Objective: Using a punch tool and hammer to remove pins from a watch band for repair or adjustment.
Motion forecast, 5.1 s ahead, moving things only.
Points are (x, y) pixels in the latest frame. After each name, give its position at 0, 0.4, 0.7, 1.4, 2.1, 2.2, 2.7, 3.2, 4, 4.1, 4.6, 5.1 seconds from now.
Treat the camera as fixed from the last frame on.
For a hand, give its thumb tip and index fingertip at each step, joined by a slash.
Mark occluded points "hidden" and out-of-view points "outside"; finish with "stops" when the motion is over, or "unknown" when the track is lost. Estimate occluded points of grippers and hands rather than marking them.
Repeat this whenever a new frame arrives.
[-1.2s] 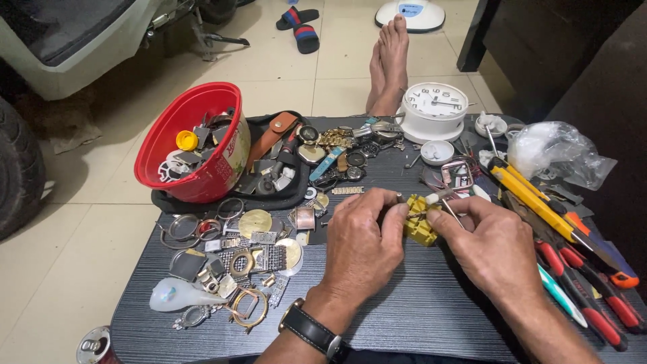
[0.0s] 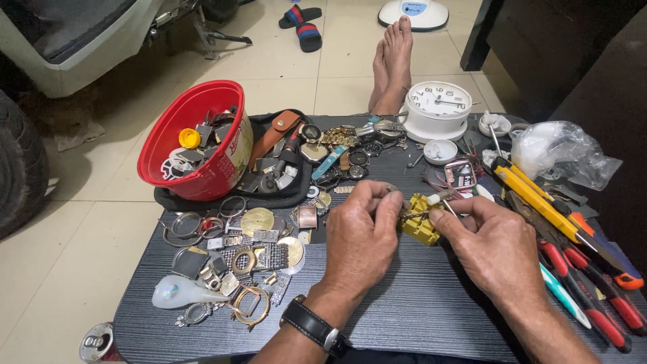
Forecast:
small watchmaker's hammer with white tip: (445, 201) (445, 201) (444, 201) (445, 202) (444, 201) (444, 201) (445, 201) (445, 201) (445, 200) (446, 195) (447, 191) (448, 186)
right hand: (439, 218)/(450, 218) (440, 219)/(451, 217) (439, 218)/(450, 218) (439, 218)/(450, 219) (438, 219)/(451, 217) (440, 217)/(450, 218) (438, 218)/(450, 217) (430, 203)/(450, 223) (428, 211)/(446, 219) (453, 211)/(448, 214) (443, 227)/(434, 221) (462, 194)/(460, 195)

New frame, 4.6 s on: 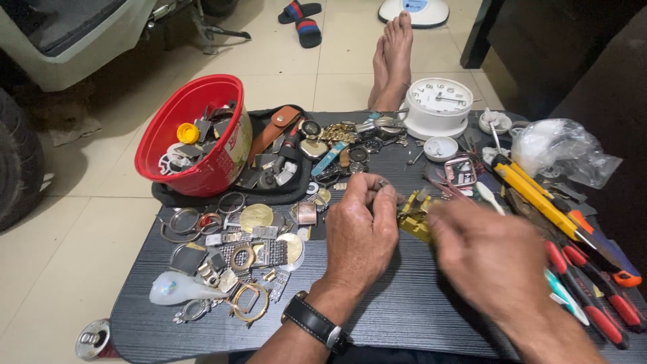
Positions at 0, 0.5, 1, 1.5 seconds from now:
right hand: (443, 224)/(433, 217) (462, 190)/(460, 191) (456, 213)/(456, 212) (449, 219)/(445, 207)

